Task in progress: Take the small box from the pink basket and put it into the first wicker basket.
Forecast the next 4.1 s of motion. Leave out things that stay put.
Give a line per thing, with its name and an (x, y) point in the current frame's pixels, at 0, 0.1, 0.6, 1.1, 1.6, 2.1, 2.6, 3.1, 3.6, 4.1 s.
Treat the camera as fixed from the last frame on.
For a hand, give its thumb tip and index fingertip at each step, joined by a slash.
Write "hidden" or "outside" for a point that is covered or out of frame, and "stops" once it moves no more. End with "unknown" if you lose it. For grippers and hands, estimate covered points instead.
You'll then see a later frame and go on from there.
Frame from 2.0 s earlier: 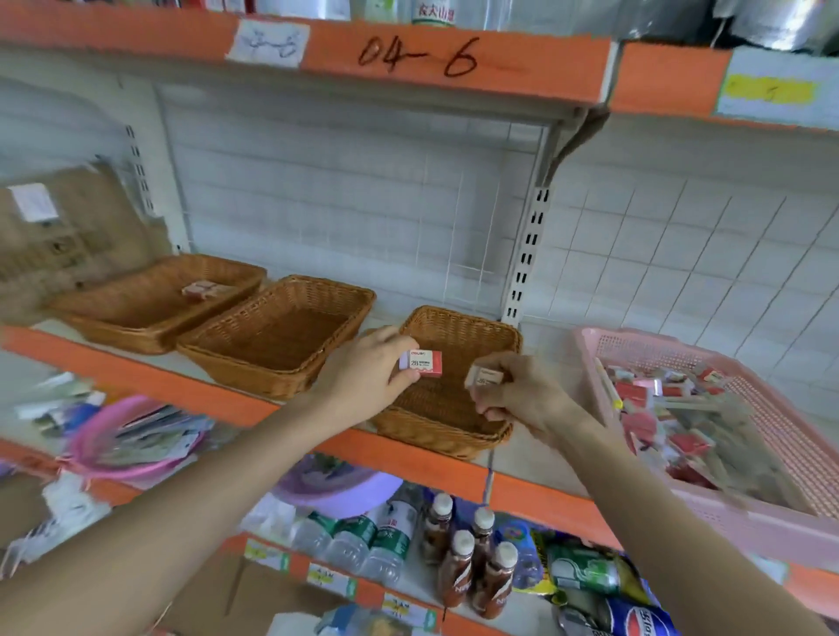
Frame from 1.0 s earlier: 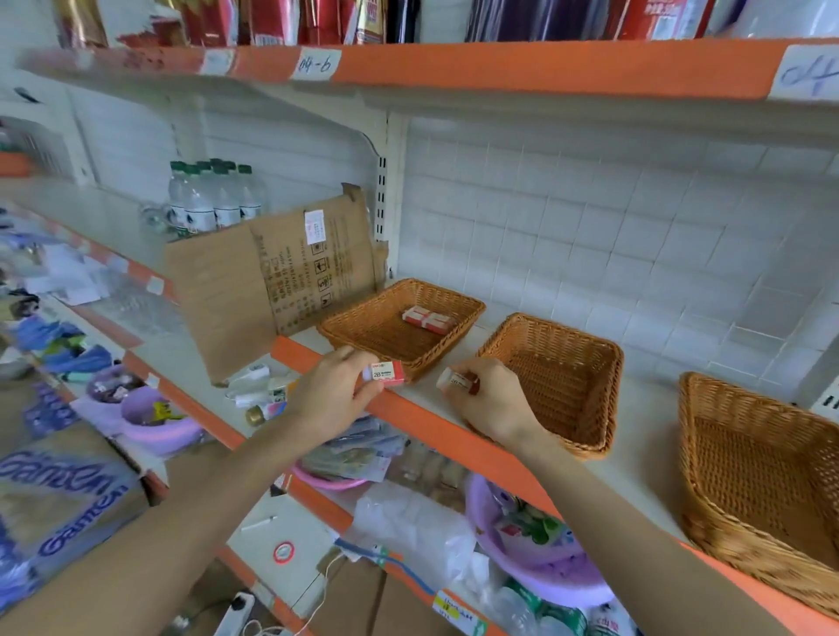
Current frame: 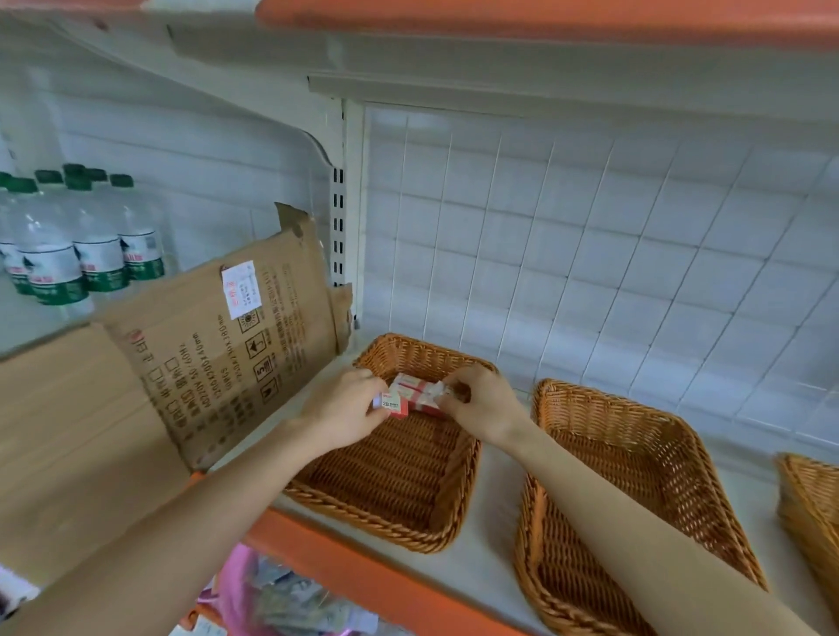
small red and white box: (440, 391) (437, 387) (424, 388) (421, 389) (407, 406) (405, 408) (405, 406) (405, 405) (419, 419) (434, 434)
left hand: (392, 401)/(391, 387) (393, 404)/(391, 391) (389, 399)/(385, 408) (385, 390)/(386, 401) (388, 395)/(395, 387) (384, 388)/(394, 382) (383, 391)/(393, 380) (393, 396)/(396, 387) (479, 427)/(474, 404) outside/(788, 582)
right hand: (435, 390)/(438, 382) (435, 385)/(436, 381) (433, 391)/(440, 400) (431, 393)/(437, 386) (423, 410)/(429, 402) (422, 411)/(430, 406) (423, 409)/(427, 403) (429, 400)/(433, 387) (534, 440)/(556, 419) outside

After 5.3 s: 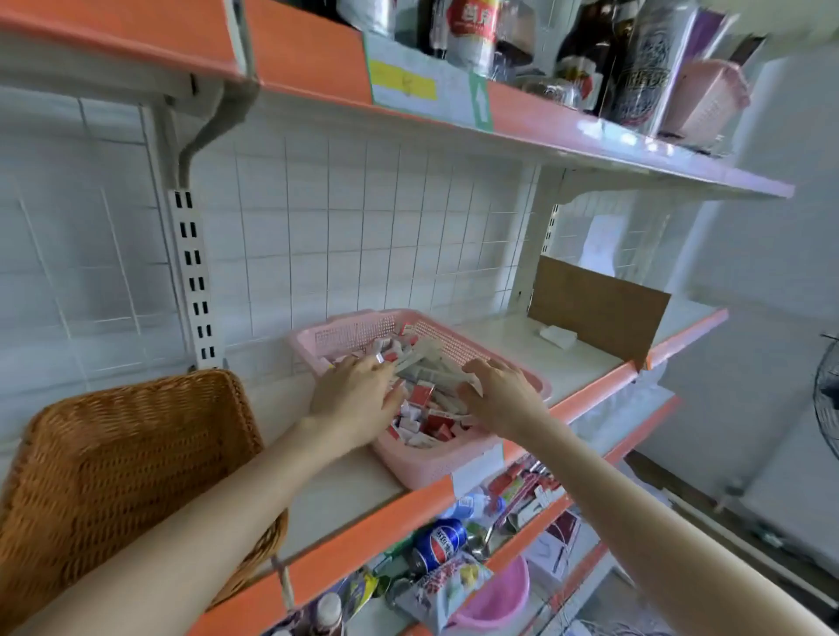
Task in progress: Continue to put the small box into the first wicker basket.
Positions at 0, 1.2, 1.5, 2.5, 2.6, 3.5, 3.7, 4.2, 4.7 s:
small red and white box: hidden (383, 358) (395, 352) (383, 364) (366, 377) hidden hidden hidden hidden
small red and white box: hidden (436, 342) (446, 336) (468, 348) (463, 353) hidden hidden hidden hidden
left hand: (402, 380)/(394, 366) (389, 356)/(392, 332) (390, 362)/(402, 336) (406, 368)/(393, 346) (391, 379)/(375, 357) unknown
right hand: (460, 380)/(461, 364) (419, 359)/(412, 352) (436, 354)/(419, 328) (437, 367)/(421, 347) (427, 374)/(414, 363) unknown

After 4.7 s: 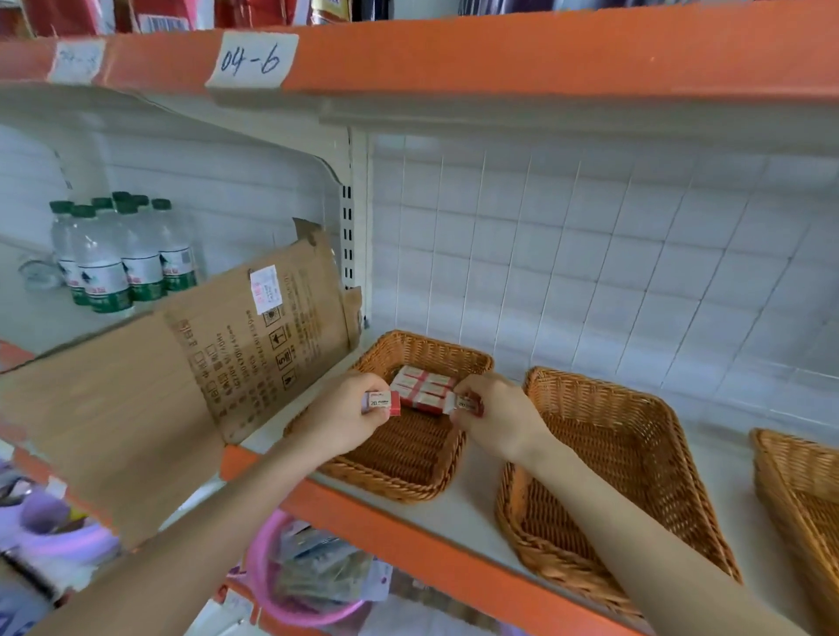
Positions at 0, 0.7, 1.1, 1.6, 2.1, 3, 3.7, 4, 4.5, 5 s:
small red and white box: (381, 401) (400, 414) (403, 416) (405, 409) (403, 409) (402, 409) (393, 403) (393, 403) (393, 403) hidden
small red and white box: (464, 404) (435, 396) (438, 399) (438, 395) (412, 411) (416, 411) (418, 411) (419, 412) (419, 412) hidden
left hand: (385, 407)/(392, 394) (398, 412)/(399, 403) (389, 401)/(391, 401) (392, 399)/(388, 399) (386, 396)/(385, 396) (386, 394)/(384, 397) (443, 424)/(449, 392) (527, 465)/(529, 419) outside unknown
right hand: (451, 403)/(451, 386) (423, 394)/(434, 379) (427, 398)/(436, 387) (425, 395)/(437, 381) (415, 406)/(422, 402) (422, 408)/(429, 407) (483, 418)/(501, 388) (573, 486)/(607, 454) outside unknown

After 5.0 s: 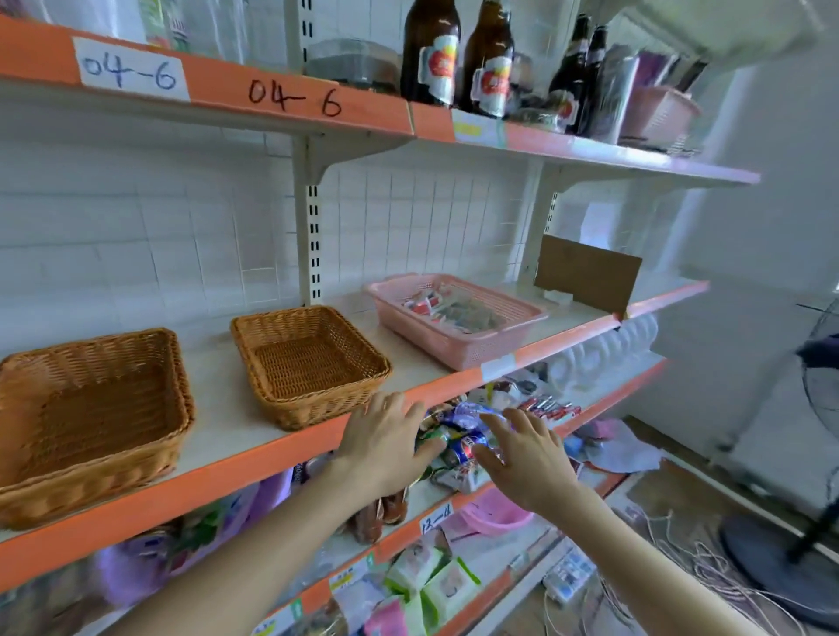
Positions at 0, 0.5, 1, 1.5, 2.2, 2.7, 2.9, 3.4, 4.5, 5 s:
small red and white box: hidden hidden hidden hidden (477, 305) (475, 296) (474, 287) (476, 291) (453, 311) (453, 304)
left hand: (441, 431)/(421, 401) (459, 348)/(446, 328) (463, 310)/(450, 301) (468, 309)/(452, 314) (473, 306)/(466, 287) (471, 294)/(469, 289) (475, 291)/(464, 284) (486, 298)/(475, 277) (456, 308)/(445, 295) (457, 304)/(446, 292)
right hand: (472, 439)/(479, 405) (486, 354)/(493, 335) (492, 303)/(494, 292) (484, 326)/(493, 332) (481, 299)/(479, 302) (483, 301)/(476, 285) (482, 293)/(477, 286) (479, 289)/(475, 281) (481, 303)/(469, 299) (481, 303)/(481, 293)

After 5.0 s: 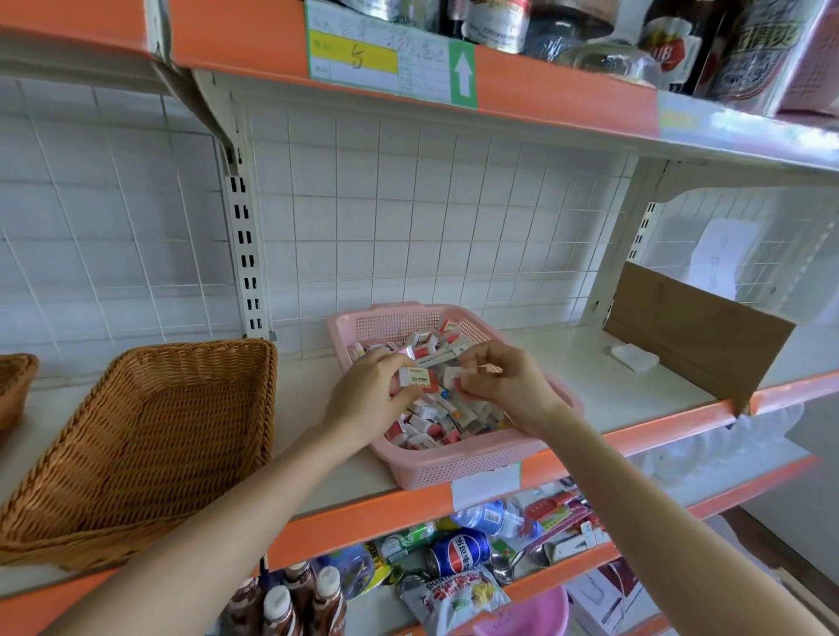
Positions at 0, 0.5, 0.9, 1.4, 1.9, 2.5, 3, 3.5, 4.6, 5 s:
small red and white box: (417, 376) (336, 405) outside hidden hidden hidden outside outside outside outside
small red and white box: (458, 379) (406, 382) (130, 469) hidden outside outside outside outside outside outside
left hand: (420, 380)/(413, 354) (336, 396)/(337, 361) (23, 498)/(42, 454) unknown
right hand: (460, 384)/(460, 369) (399, 391)/(390, 360) (172, 455)/(180, 423) outside outside outside outside outside outside outside

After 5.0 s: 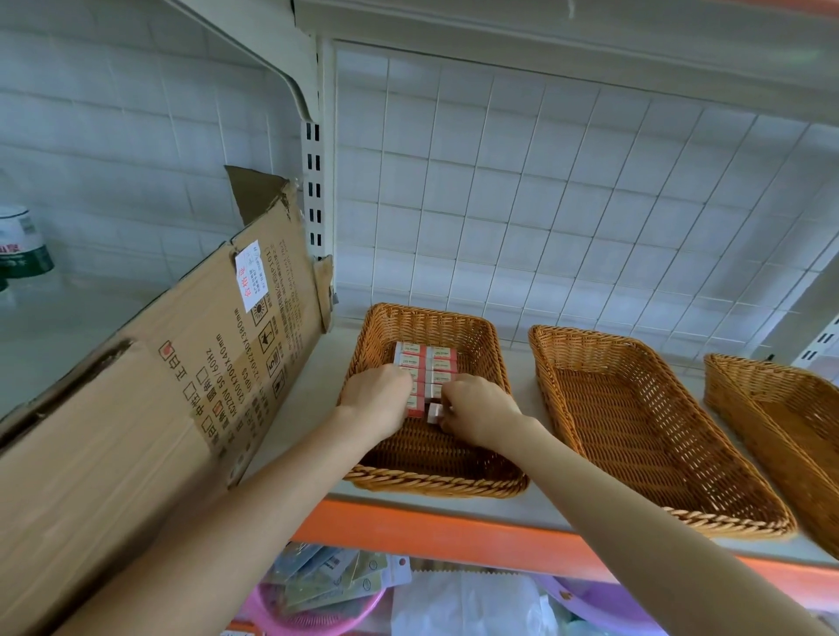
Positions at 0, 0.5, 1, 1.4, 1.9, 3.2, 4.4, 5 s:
left hand: (392, 396)/(396, 394) (379, 389)/(391, 393) (378, 389)/(392, 391) (422, 390)/(411, 384) (563, 430)/(536, 402) outside outside outside
right hand: (442, 409)/(446, 403) (442, 404)/(444, 401) (440, 404)/(443, 397) (463, 378)/(466, 362) (586, 436)/(602, 412) outside outside outside

